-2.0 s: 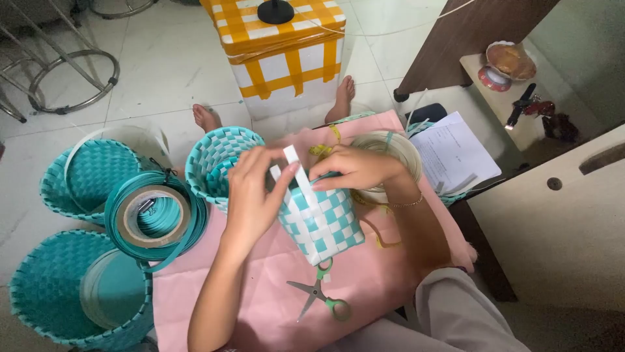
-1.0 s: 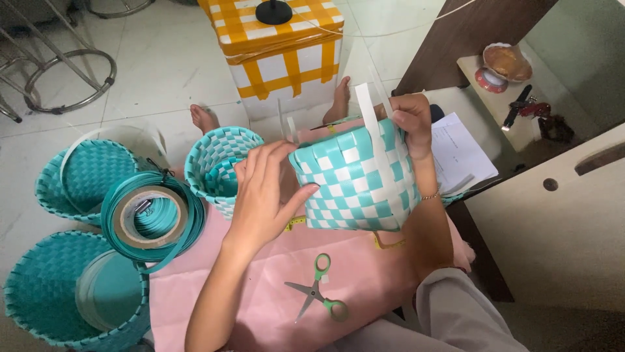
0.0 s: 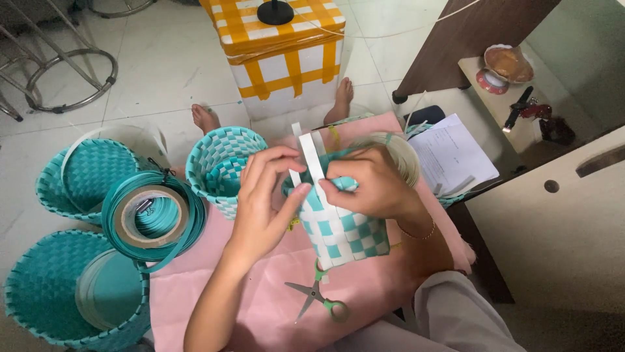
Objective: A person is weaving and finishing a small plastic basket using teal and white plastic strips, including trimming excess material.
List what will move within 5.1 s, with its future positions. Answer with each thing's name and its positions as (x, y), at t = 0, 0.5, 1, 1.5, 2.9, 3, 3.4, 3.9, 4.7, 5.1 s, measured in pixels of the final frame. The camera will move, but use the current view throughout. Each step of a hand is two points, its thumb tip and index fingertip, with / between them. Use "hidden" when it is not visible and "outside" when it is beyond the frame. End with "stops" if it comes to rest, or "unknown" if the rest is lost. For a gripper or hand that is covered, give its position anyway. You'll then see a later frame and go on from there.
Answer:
teal and white woven basket with protruding white strips: (342, 215) (337, 217) (342, 221) (336, 214) (338, 211) (337, 210) (338, 211) (339, 207) (341, 201) (340, 202)
left hand: (309, 184)/(307, 162) (304, 181)/(291, 148) (320, 188)/(299, 189) (317, 189)/(310, 193) (317, 193)/(314, 193) (318, 194)/(315, 193) (317, 191)/(308, 197) (323, 193)/(306, 206) stops
right hand: (323, 180)/(341, 189) (317, 190)/(335, 198) (319, 183)/(338, 197) (318, 173)/(337, 200) (315, 168)/(346, 198) (318, 169)/(348, 198) (316, 168)/(350, 198) (317, 170)/(350, 200) (312, 173)/(343, 195) (313, 172)/(342, 194)

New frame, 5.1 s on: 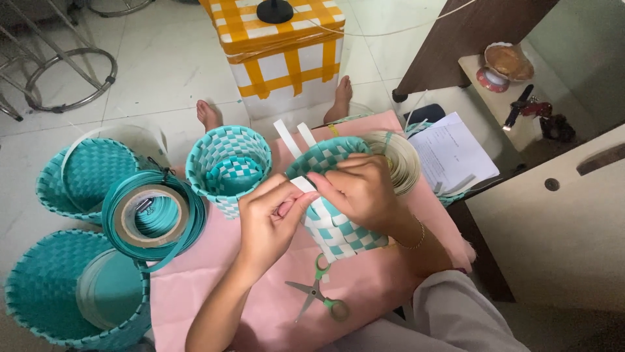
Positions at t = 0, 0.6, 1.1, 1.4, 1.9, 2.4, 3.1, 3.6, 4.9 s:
teal and white woven basket with protruding white strips: (338, 201) (339, 201) (335, 206) (333, 205) (334, 204) (334, 203) (336, 205) (343, 206) (344, 168)
left hand: (322, 191)/(305, 206) (317, 190)/(306, 202) (314, 188)/(296, 206) (312, 191)/(298, 206) (314, 187)/(298, 207) (315, 187)/(299, 204) (321, 190)/(315, 196) (318, 185)/(311, 194) (336, 194)/(317, 177)
right hand: (311, 172)/(340, 194) (315, 170)/(344, 192) (310, 171)/(344, 197) (306, 178)/(339, 200) (306, 172)/(342, 193) (304, 169)/(340, 189) (301, 220)/(341, 197) (307, 184)/(304, 177) (339, 136)/(343, 138)

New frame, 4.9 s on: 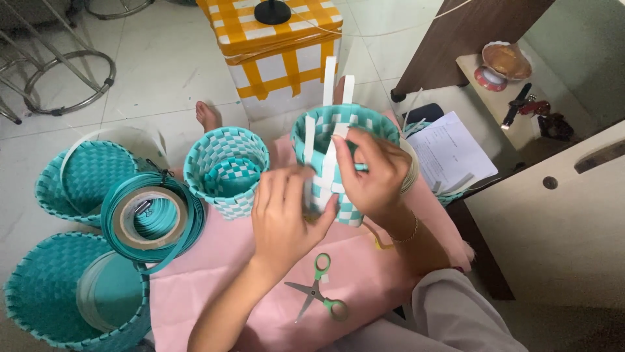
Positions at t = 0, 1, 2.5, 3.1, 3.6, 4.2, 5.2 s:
teal and white woven basket with protruding white strips: (344, 166) (311, 206) (309, 228) (324, 235) (326, 249) (324, 249) (334, 254)
left hand: (336, 192)/(317, 175) (319, 208)/(318, 190) (290, 183)/(293, 177) (303, 201)/(292, 199) (304, 225)/(284, 233) (305, 206)/(300, 209) (309, 215)/(309, 224)
right hand: (338, 134)/(343, 135) (318, 189)/(339, 182) (315, 205)/(329, 213) (313, 213)/(312, 213) (317, 231)/(321, 229) (315, 234)/(338, 231) (318, 243)/(327, 242)

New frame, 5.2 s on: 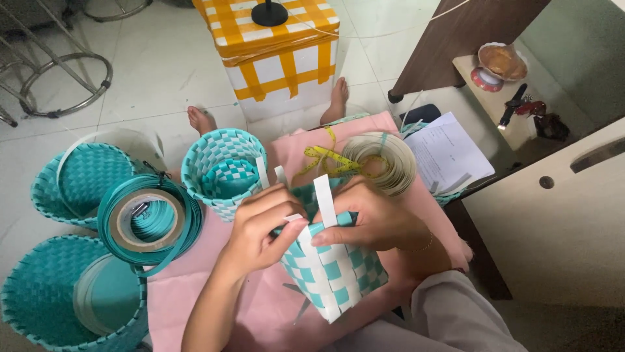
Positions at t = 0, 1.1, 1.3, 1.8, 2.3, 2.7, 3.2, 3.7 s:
teal and white woven basket with protruding white strips: (330, 254) (339, 252) (338, 251) (331, 247) (329, 184) (337, 158) (337, 144) (328, 146)
left hand: (304, 216)/(306, 225) (309, 216)/(309, 227) (310, 222)/(311, 230) (303, 210)/(308, 211) (295, 188)/(290, 183) (312, 193)/(289, 185) (291, 181)/(281, 177) (301, 184)/(291, 155)
right hand: (314, 244)/(324, 243) (316, 238)/(343, 240) (316, 239)/(344, 238) (313, 214)/(324, 223) (330, 162)/(334, 166) (346, 131)/(349, 141) (352, 126)/(355, 142) (362, 94)/(366, 112)

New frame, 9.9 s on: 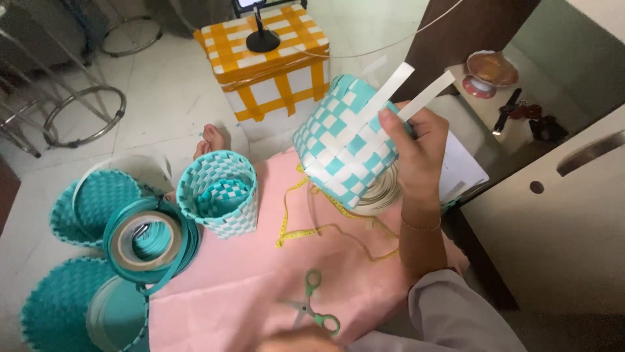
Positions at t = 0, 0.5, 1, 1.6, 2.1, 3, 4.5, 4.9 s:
teal and white woven basket with protruding white strips: (347, 142) (346, 150) (321, 168) (320, 153) (316, 152) (318, 151) (306, 147) (299, 136)
right hand: (382, 114)/(381, 121) (370, 121)/(370, 131) (342, 136)/(340, 137) (333, 128)/(338, 132) (328, 129)/(334, 134) (315, 140)/(320, 137) (335, 129)/(336, 124) (359, 110)/(355, 111)

